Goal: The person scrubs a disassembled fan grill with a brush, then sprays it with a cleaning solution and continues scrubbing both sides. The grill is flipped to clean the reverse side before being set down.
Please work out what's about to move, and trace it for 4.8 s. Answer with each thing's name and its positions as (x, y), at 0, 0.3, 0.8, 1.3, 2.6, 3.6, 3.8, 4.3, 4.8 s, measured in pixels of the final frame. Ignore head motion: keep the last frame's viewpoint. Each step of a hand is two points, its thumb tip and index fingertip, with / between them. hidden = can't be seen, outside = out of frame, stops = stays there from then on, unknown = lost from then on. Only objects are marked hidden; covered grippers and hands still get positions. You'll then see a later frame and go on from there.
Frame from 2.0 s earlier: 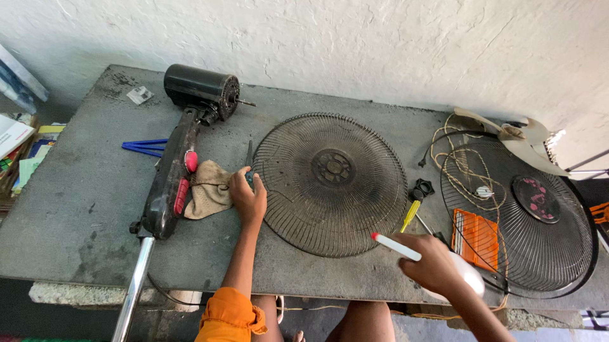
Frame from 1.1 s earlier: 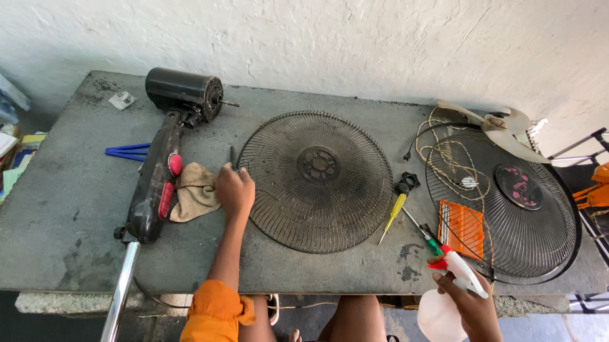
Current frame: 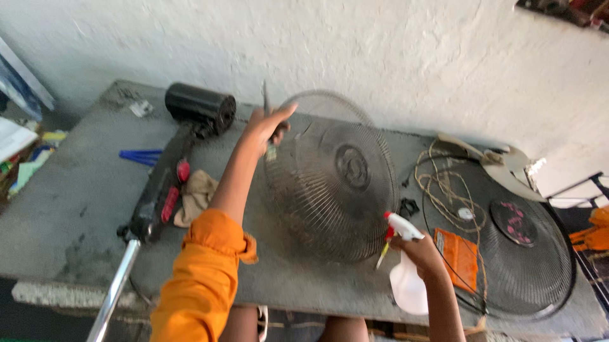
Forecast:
black wire fan grill with slotted hub: (344, 171) (395, 187) (428, 208) (437, 211) (447, 213) (435, 210) (430, 210) (423, 203) (418, 203)
white spray bottle with red trigger: (407, 271) (438, 307) (388, 307) (429, 334) (413, 281) (462, 274) (444, 298) (427, 263) (436, 288)
dark-handled paintbrush: (268, 123) (334, 86) (381, 99) (395, 100) (406, 106) (415, 103) (410, 102) (400, 94) (392, 93)
left hand: (293, 109)/(283, 121) (361, 111)/(350, 106) (408, 95)/(391, 113) (418, 94)/(398, 114) (426, 93)/(397, 122) (448, 86)/(416, 107) (444, 87)/(412, 110) (427, 80)/(400, 101) (422, 83)/(402, 88)
right hand: (392, 241)/(394, 233) (436, 288)/(444, 263) (352, 304)/(355, 270) (420, 313)/(423, 286) (407, 267)/(408, 247) (475, 251)/(489, 236) (453, 273)/(459, 261) (439, 252)/(457, 240) (448, 271)/(458, 263)

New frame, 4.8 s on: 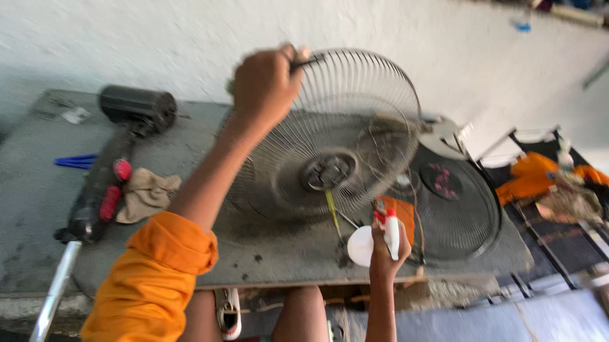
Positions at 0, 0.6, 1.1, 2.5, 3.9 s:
black wire fan grill with slotted hub: (328, 161) (327, 166) (323, 169) (295, 136) (292, 125)
dark-handled paintbrush: (287, 66) (285, 79) (295, 81) (357, 340) (294, 164)
left hand: (308, 55)/(296, 62) (305, 59)/(292, 81) (307, 70)/(298, 76) (241, 57)/(237, 77) (248, 55)/(247, 60)
right hand: (378, 225)/(385, 217) (412, 249)/(419, 247) (302, 67)/(319, 58) (375, 292)/(382, 282) (299, 178)/(304, 173)

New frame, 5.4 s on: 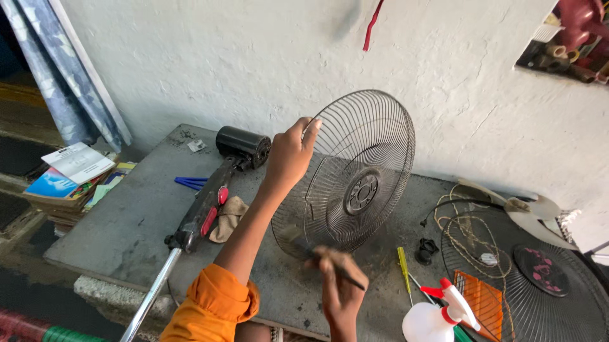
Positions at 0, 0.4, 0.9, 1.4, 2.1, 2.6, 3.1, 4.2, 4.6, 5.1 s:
dark-handled paintbrush: (322, 260) (334, 222) (322, 230) (339, 225) (367, 192) (345, 209) (375, 197) (360, 183) (344, 220) (391, 208)
left hand: (320, 122)/(316, 123) (308, 125)/(305, 129) (298, 127)/(298, 133) (313, 129)/(310, 131) (321, 130)/(318, 131) (319, 132)/(317, 131) (313, 136)/(313, 135) (314, 148)/(312, 144) (298, 137)/(294, 141) (310, 142)/(298, 155)
right hand: (329, 254)/(326, 247) (344, 238)/(344, 231) (328, 241)/(327, 234) (349, 216)/(341, 217) (383, 199)/(371, 196) (365, 196)/(357, 199) (373, 186)/(364, 190) (390, 176)/(375, 183) (358, 224)/(348, 219) (394, 220)/(393, 214)

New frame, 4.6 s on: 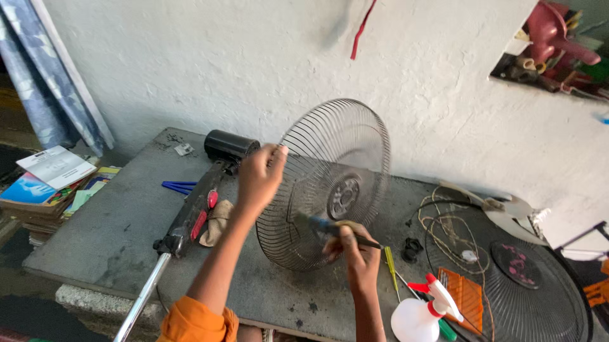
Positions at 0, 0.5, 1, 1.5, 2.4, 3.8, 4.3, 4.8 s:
black wire fan grill with slotted hub: (336, 191) (346, 200) (341, 209) (333, 213) (338, 213) (344, 212) (307, 268) (302, 264)
dark-handled paintbrush: (333, 228) (377, 215) (345, 244) (327, 276) (365, 283) (383, 277) outside outside
left hand: (288, 148)/(284, 153) (299, 152)/(287, 166) (269, 154)/(270, 173) (253, 171)/(256, 186) (255, 173)/(258, 186) (261, 179)/(265, 191) (253, 209)/(243, 225) (228, 255)/(217, 246)
right hand: (347, 231)/(337, 227) (381, 226)/(380, 221) (351, 255)/(348, 257) (336, 283)/(332, 280) (361, 283)/(356, 279) (373, 274)/(376, 271) outside/(396, 337) outside

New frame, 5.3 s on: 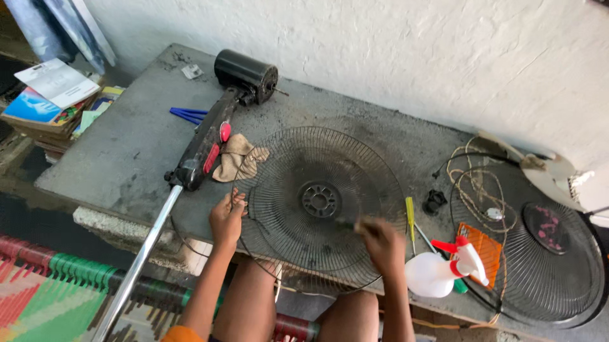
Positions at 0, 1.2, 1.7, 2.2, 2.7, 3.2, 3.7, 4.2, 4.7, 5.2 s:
black wire fan grill with slotted hub: (320, 202) (317, 197) (325, 184) (337, 181) stops
dark-handled paintbrush: (360, 227) (359, 219) (354, 205) (363, 196) (362, 194) (375, 200) (389, 204) (378, 214) (334, 219) (313, 202)
left hand: (241, 203)/(240, 193) (239, 204)/(235, 193) (258, 203)/(243, 193) (281, 180)/(263, 165) (265, 180)/(259, 166) stops
right hand: (361, 225)/(365, 219) (362, 220)/(363, 219) (352, 204)/(358, 203) (361, 191)/(368, 192) (359, 192)/(364, 196) (372, 197)/(378, 201) (386, 198)/(393, 202) (375, 202)/(382, 204) (335, 207)/(337, 213) (320, 197)/(323, 197)

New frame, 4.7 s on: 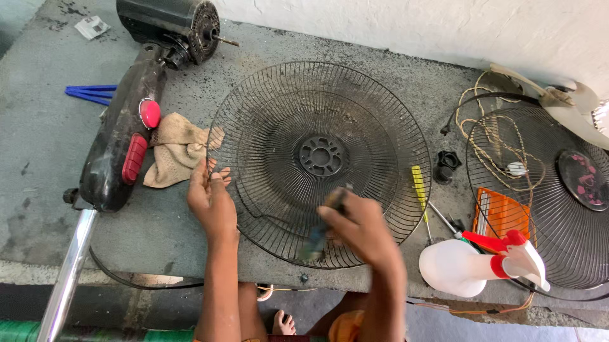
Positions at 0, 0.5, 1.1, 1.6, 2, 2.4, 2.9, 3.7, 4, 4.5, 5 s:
black wire fan grill with slotted hub: (321, 158) (320, 159) (317, 156) (310, 158) (314, 161) (326, 158) (334, 154) (346, 158) (339, 160) (345, 161) (347, 162)
dark-handled paintbrush: (324, 226) (291, 205) (326, 163) (306, 163) (281, 172) (283, 205) (285, 224) (432, 81) (324, 88) (387, 102) (438, 93)
left hand: (217, 177)/(207, 159) (218, 177)/(208, 160) (218, 179)/(210, 160) (217, 178)/(210, 160) (219, 179)/(210, 161) (222, 175)/(209, 154) (225, 181)/(205, 153) (230, 185)/(211, 154) stops
right hand: (323, 210)/(327, 216) (300, 197)/(304, 196) (326, 168)/(328, 167) (304, 156)/(306, 153) (285, 175)/(278, 171) (294, 213)/(290, 205) (294, 231)/(291, 226) (442, 80)/(444, 77) (345, 87)/(347, 88) (383, 102)/(385, 108) (443, 92)/(442, 96)

